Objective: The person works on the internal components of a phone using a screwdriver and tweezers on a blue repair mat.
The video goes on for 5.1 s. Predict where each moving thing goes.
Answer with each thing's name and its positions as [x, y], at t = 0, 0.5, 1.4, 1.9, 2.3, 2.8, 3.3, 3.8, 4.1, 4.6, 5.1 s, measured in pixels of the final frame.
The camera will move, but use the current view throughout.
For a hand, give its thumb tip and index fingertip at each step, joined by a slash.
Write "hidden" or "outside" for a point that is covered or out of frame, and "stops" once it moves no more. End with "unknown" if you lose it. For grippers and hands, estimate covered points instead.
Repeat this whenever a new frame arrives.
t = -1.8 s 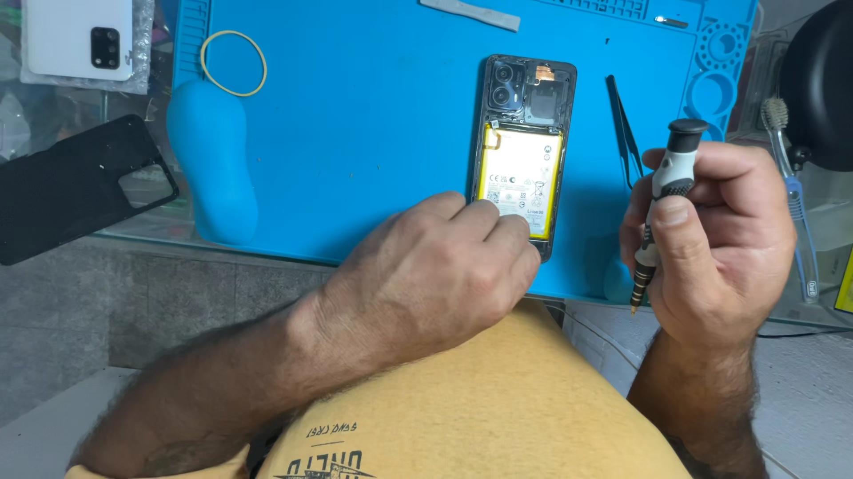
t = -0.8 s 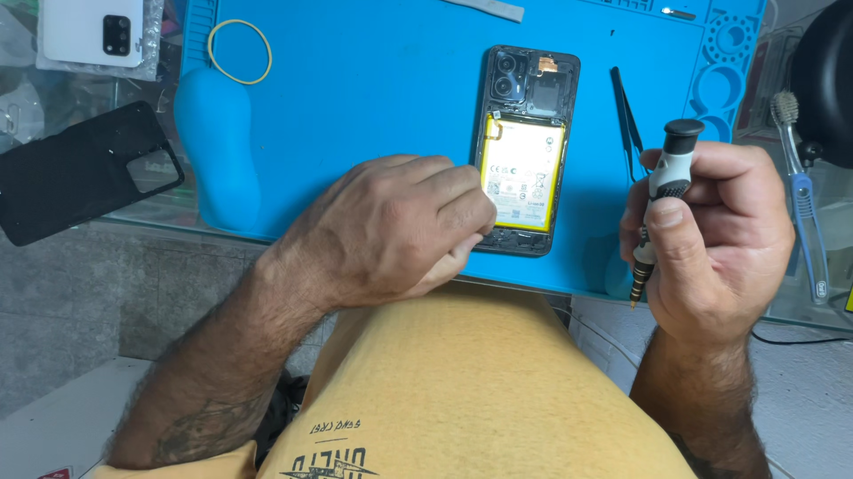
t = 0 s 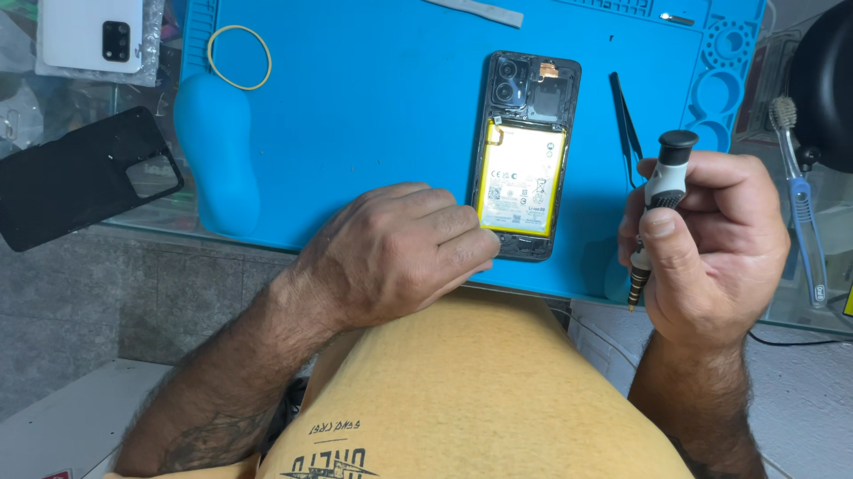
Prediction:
black and white precision screwdriver: [658, 210] [668, 207] [579, 210] stops
black curved tweezers: [625, 126] [625, 126] [625, 126] [634, 120] [680, 232] [637, 279] [571, 275] [605, 316] [571, 299] [579, 286] [585, 305]
left hand: [495, 252]/[468, 253] [496, 241]/[466, 257] [485, 262]/[465, 247] [485, 262]/[477, 240] [489, 262]/[468, 239] [491, 263]/[471, 237] [486, 264]/[465, 237] [481, 238]/[479, 260] [489, 251]/[466, 279] [483, 233]/[475, 249] [492, 261]/[469, 236]
right hand: [660, 213]/[669, 174] [668, 213]/[674, 170] [723, 152]/[728, 151] [637, 130]/[663, 140] [696, 248]/[687, 239] [599, 270]/[600, 260] [539, 268]/[535, 254] [554, 295]/[537, 295] [522, 301]/[524, 285] [534, 284]/[541, 271] [527, 270]/[535, 260]

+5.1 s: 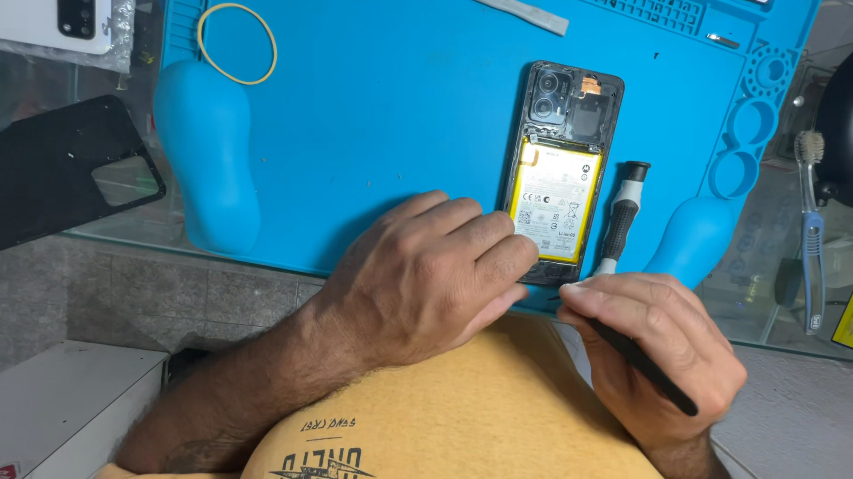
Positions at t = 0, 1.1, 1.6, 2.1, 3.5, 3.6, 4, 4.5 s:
black curved tweezers: [629, 353] [589, 346] [592, 332] [586, 322] [589, 317] [590, 320] [602, 322] [628, 328]
left hand: [519, 289]/[503, 268] [519, 235]/[489, 265] [509, 229]/[484, 262] [505, 226]/[483, 262] [507, 225]/[485, 263] [514, 226]/[484, 262] [512, 223]/[484, 260] [508, 233]/[487, 263]
right hand: [561, 305]/[572, 296] [550, 301]/[560, 304] [550, 294]/[561, 290] [547, 289]/[547, 292] [548, 277]/[556, 285] [546, 279]/[557, 287] [557, 284]/[560, 294] [568, 296]/[578, 286]

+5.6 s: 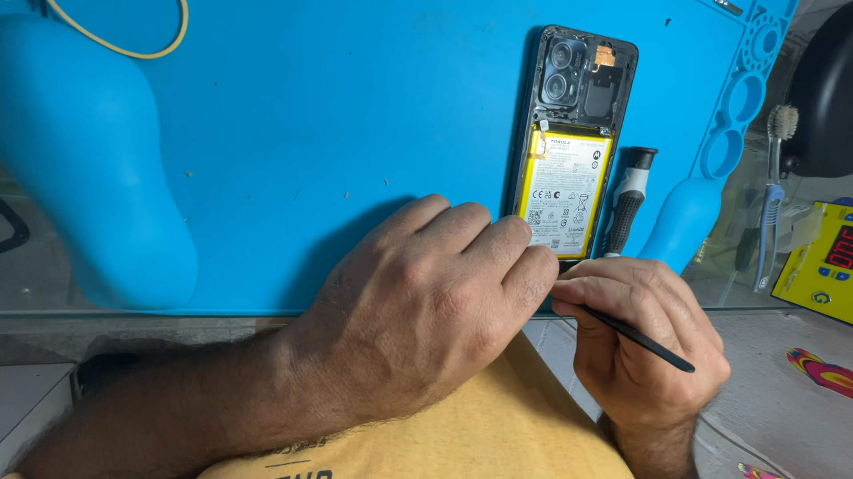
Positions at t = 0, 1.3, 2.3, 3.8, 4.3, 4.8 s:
black curved tweezers: [620, 326] [717, 331] [624, 320] [620, 345] [661, 332] [624, 329]
right hand: [569, 287]/[560, 291] [647, 296]/[638, 299] [562, 285]/[562, 286] [582, 299]/[565, 301] [593, 284]/[591, 295] [568, 288]/[561, 295]

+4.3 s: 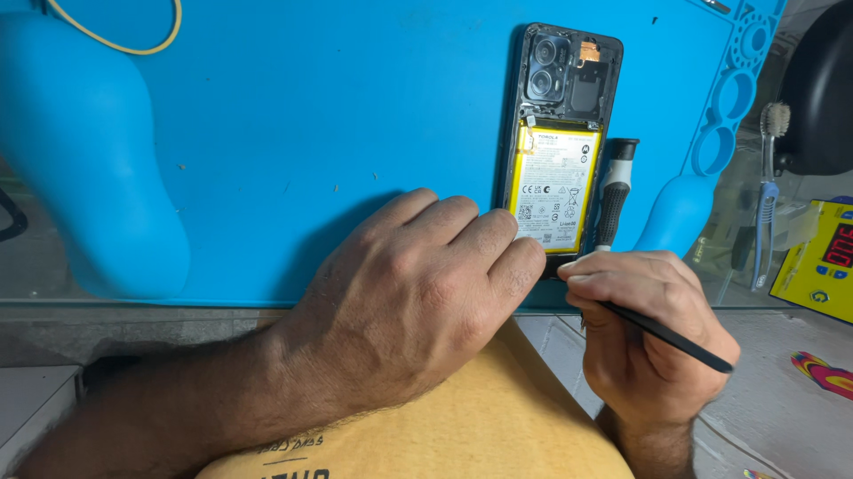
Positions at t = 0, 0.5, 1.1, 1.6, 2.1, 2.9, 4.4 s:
black curved tweezers: [646, 323] [611, 321] [610, 321] [608, 320] [605, 324] [600, 336] [662, 153]
left hand: [511, 243]/[492, 280] [513, 241]/[493, 280] [513, 241]/[492, 280] [513, 241]/[492, 280] [514, 242]/[494, 279] [518, 240]/[491, 278] [513, 293]/[507, 260]
right hand: [580, 278]/[579, 289] [556, 282]/[550, 289] [556, 279]/[553, 282] [556, 276]/[550, 283] [555, 283]/[547, 285] [563, 283]/[547, 287] [595, 219]/[634, 202]

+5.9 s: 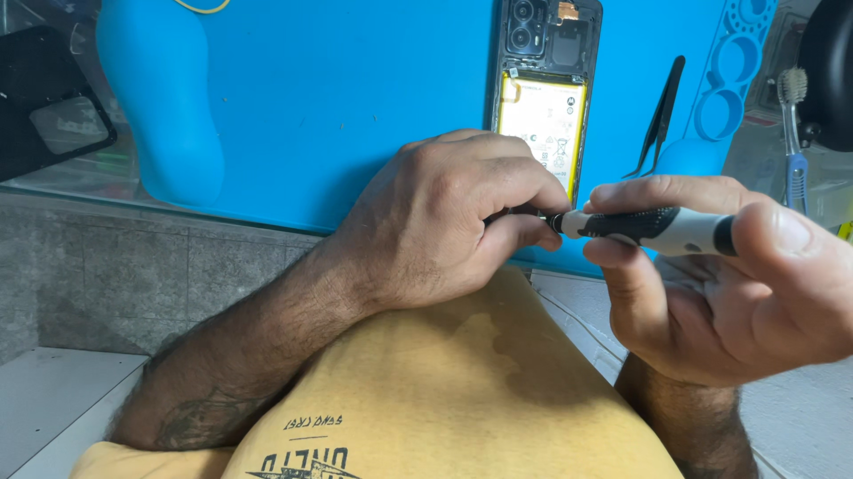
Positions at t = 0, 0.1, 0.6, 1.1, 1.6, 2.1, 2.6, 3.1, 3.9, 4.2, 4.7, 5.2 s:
black and white precision screwdriver: [637, 226] [635, 228] [630, 230] [634, 227] [635, 234] [621, 233] [663, 202] [631, 251] [613, 249] [603, 251] [618, 228] [604, 241]
left hand: [559, 236]/[555, 220] [557, 237]/[553, 220] [561, 238]/[553, 220] [562, 238]/[552, 221] [552, 236]/[552, 226] [556, 238]/[547, 227] [555, 223]/[559, 215] [556, 228]/[555, 232] [578, 254]/[592, 234] [580, 265]/[549, 233] [601, 255]/[575, 226] [605, 283]/[577, 227]
right hand: [598, 232]/[782, 203] [598, 234]/[778, 205] [608, 245]/[760, 209] [603, 242]/[763, 205] [597, 236]/[634, 197] [612, 255]/[708, 223] [649, 203]/[816, 133] [615, 261]/[607, 216] [586, 271]/[712, 259] [576, 294]/[720, 237] [629, 247]/[732, 202] [640, 267]/[694, 234]

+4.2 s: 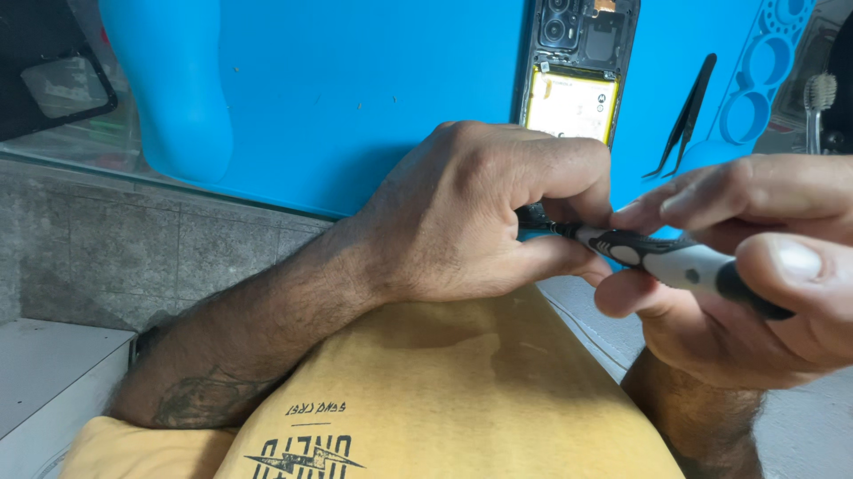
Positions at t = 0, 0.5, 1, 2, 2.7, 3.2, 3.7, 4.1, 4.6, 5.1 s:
black and white precision screwdriver: [645, 253] [662, 230] [649, 243] [655, 239] [656, 237] [655, 235] [653, 243] [652, 241] [658, 240] [660, 247]
left hand: [607, 265]/[580, 230] [632, 256]/[610, 225] [633, 285]/[611, 225] [620, 258]/[625, 242] [638, 276]/[616, 227] [628, 265]/[633, 220] [623, 269]/[625, 223] [640, 274]/[597, 221] [625, 266]/[608, 231] [632, 275]/[621, 235]
right hand: [602, 295]/[782, 246] [664, 249]/[792, 208] [677, 271]/[754, 241] [705, 267]/[751, 219] [653, 305]/[785, 226] [662, 305]/[766, 230] [700, 290]/[742, 243] [636, 268]/[775, 240] [647, 260]/[780, 217] [653, 308]/[767, 211]

